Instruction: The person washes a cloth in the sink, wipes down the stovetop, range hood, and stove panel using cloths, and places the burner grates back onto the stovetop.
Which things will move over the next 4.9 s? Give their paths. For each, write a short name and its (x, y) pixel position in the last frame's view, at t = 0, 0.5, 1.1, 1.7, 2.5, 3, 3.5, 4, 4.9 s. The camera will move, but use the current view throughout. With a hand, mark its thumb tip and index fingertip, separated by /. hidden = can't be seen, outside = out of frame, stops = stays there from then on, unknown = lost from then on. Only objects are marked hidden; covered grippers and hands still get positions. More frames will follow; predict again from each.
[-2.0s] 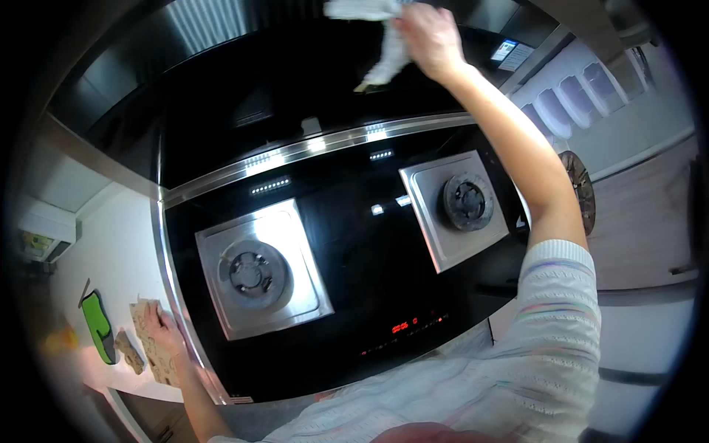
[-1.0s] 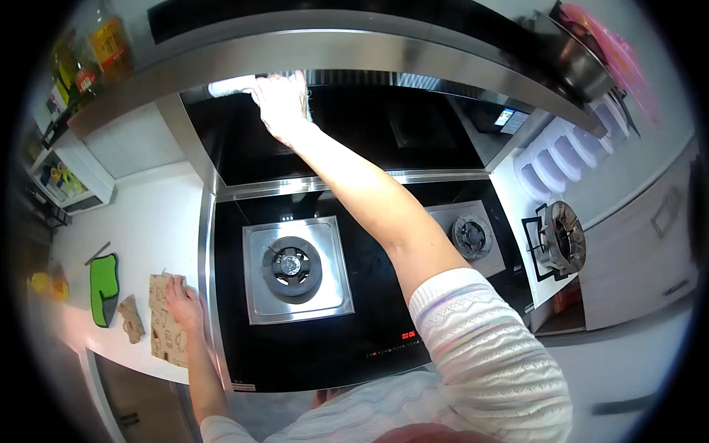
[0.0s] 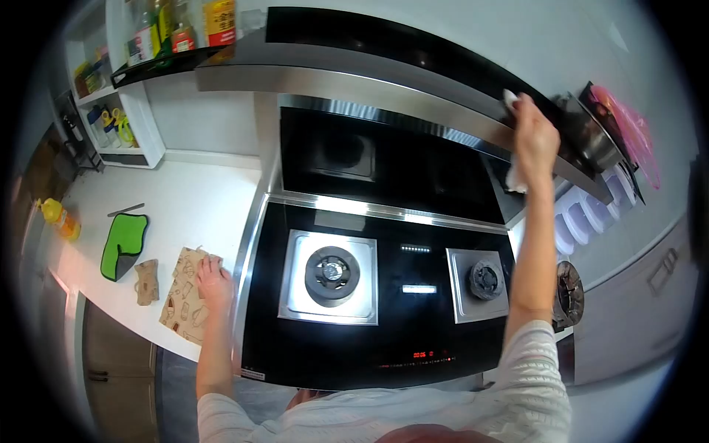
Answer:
white cleaning cloth: (514, 144) (267, 116) (526, 114) (261, 75) (545, 160) (607, 202) (600, 210) (545, 128) (357, 310)
left hand: (222, 271)/(217, 259) (222, 272)/(218, 261) (221, 273)/(217, 262) (220, 273)/(218, 262) (217, 272)/(217, 260) (215, 271)/(213, 257) (213, 270)/(208, 258) (218, 270)/(212, 257) (350, 298)/(351, 293)
right hand: (523, 97)/(517, 102) (202, 64)/(228, 69) (504, 88)/(507, 96) (197, 57)/(213, 53) (547, 166)/(557, 150) (602, 207)/(611, 194) (611, 188)/(610, 186) (536, 139)/(536, 131) (369, 303)/(360, 285)

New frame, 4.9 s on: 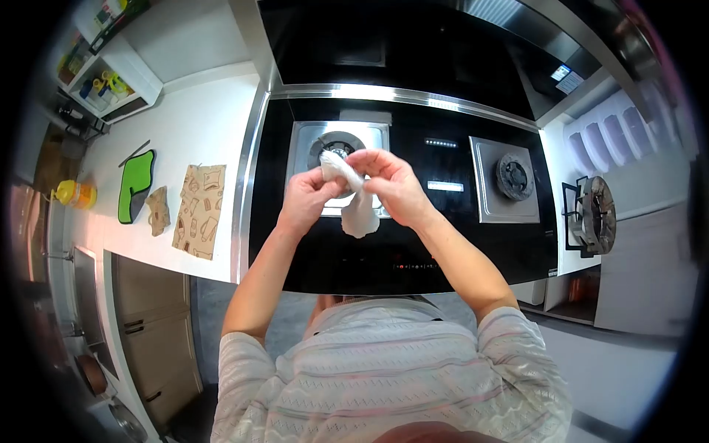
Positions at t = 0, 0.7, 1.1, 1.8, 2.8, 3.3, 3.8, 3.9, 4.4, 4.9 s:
white cleaning cloth: (352, 194) (401, 198) (425, 184) (406, 187) (425, 210) (545, 145) (493, 65) (426, 56) (275, 77) (552, 114)
left hand: (344, 180)/(348, 175) (384, 201)/(383, 174) (415, 195)/(417, 175) (404, 167)/(409, 160) (425, 193)/(424, 187) (311, 117)/(313, 110) (237, 162)/(227, 156) stops
right hand: (364, 183)/(351, 161) (416, 166)/(411, 168) (434, 154)/(427, 153) (418, 201)/(419, 188) (446, 192)/(432, 188) (569, 141)/(562, 134) (489, 63)/(489, 68) (413, 58)/(418, 61) (259, 71)/(272, 75) (544, 107)/(546, 111)

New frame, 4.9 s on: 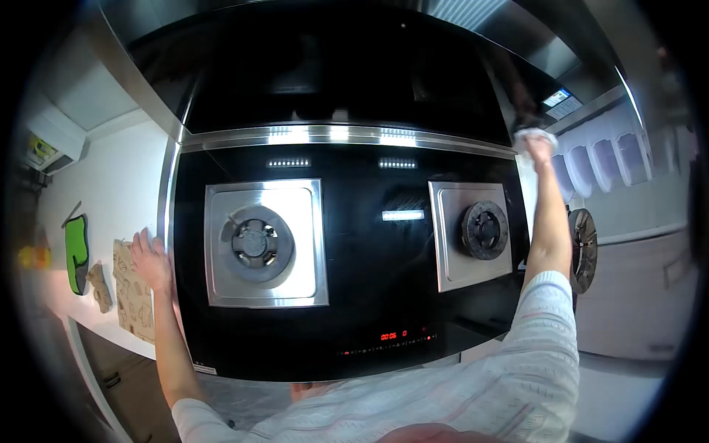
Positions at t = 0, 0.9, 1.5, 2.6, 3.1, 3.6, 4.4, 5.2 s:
white cleaning cloth: (534, 140) (199, 81) (526, 111) (263, 177) (330, 256) (208, 335) (214, 294) (207, 268)
left hand: (155, 240)/(143, 229) (155, 242)/(144, 230) (155, 241)/(144, 229) (155, 241)/(144, 231) (155, 242)/(144, 232) (157, 246)/(148, 231) (242, 302)/(235, 279) (246, 285)/(241, 261)
right hand: (526, 133)/(526, 135) (211, 47)/(222, 51) (539, 93)/(528, 91) (267, 194)/(265, 187) (299, 270)/(307, 268) (204, 348)/(197, 338) (320, 236)/(315, 213) (321, 235)/(316, 211)

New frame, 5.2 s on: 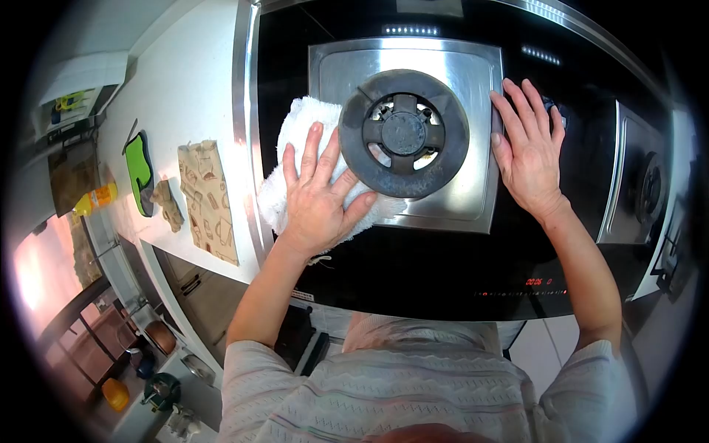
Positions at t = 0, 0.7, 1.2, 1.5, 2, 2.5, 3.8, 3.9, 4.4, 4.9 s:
white cleaning cloth: (312, 172) (311, 91) (293, 54) (275, 99) (311, 261) (303, 261) (585, 164) (585, 236) (587, 104) (496, 260)
left hand: (375, 195)/(369, 158) (362, 108)/(376, 78) (323, 26)/(332, 4) (302, 71)/(302, 44) (336, 256)/(331, 237) (324, 244)/(295, 217) (600, 207)/(618, 181) (589, 279)/(608, 253) (616, 123)/(617, 89) (522, 267)/(530, 236)
right hand: (499, 133)/(497, 96) (501, 132)/(495, 94) (492, 131)/(496, 94) (496, 130)/(494, 93) (496, 129)/(494, 93) (497, 133)/(496, 94) (627, 275)/(628, 268) (630, 288)/(632, 281) (637, 266)/(648, 252) (637, 266)/(648, 251)

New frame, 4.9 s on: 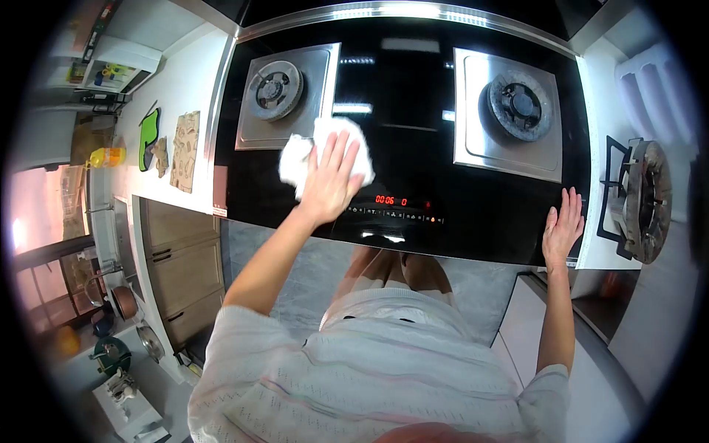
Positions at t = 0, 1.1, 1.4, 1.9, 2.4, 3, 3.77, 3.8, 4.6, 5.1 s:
white cleaning cloth: (323, 158) (315, 171) (228, 176) (448, 200) (234, 195) (486, 217) (228, 153) (227, 150) (493, 206) (562, 224)
left hand: (359, 175)/(355, 143) (344, 201)/(339, 166) (245, 168)/(228, 156) (482, 259)/(485, 220) (254, 193)/(239, 177) (512, 272)/(526, 244) (239, 157)/(229, 141) (237, 152)/(226, 137) (532, 239)/(548, 229) (643, 211)/(625, 208)
right hand: (554, 207)/(566, 189) (554, 207)/(565, 189) (554, 207)/(565, 189) (553, 206)/(565, 188) (553, 207)/(564, 189) (554, 208)/(565, 189) (551, 207)/(561, 189) (552, 209)/(562, 191) (557, 229)/(565, 211) (664, 253)/(650, 248)

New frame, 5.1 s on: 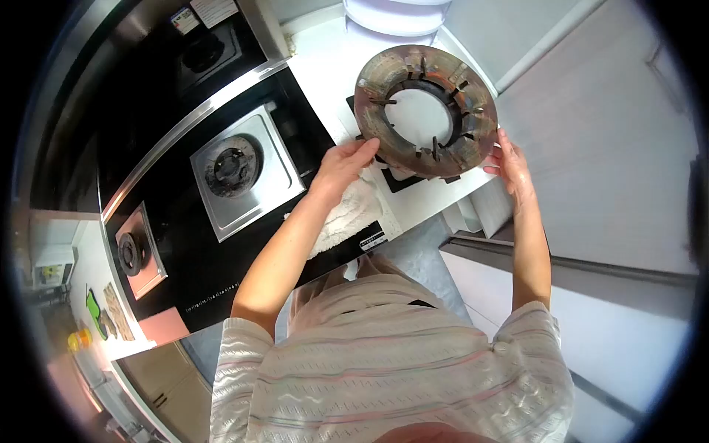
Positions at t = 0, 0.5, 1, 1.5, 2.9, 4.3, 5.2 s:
white cleaning cloth: (349, 216) (349, 216) (349, 216) (349, 216) (349, 216) (490, 161) (332, 171)
burner grate with round metal wind shield: (425, 111) (424, 110) (413, 95) (178, 198) (125, 258) stops
black burner grate: (399, 161) (399, 161) (399, 161) (399, 161) (399, 161) (415, 123) (242, 153)
left hand: (376, 140)/(375, 151) (378, 130)/(374, 152) (349, 112)/(350, 134) (134, 251)/(151, 246) (114, 286)/(121, 297) (368, 111)/(367, 116) (187, 150)/(186, 154)
right hand: (501, 130)/(487, 140) (496, 126)/(479, 141) (491, 116)/(483, 123) (216, 198)/(223, 198) (137, 254)/(146, 254) (474, 122)/(469, 125) (285, 131)/(291, 147)

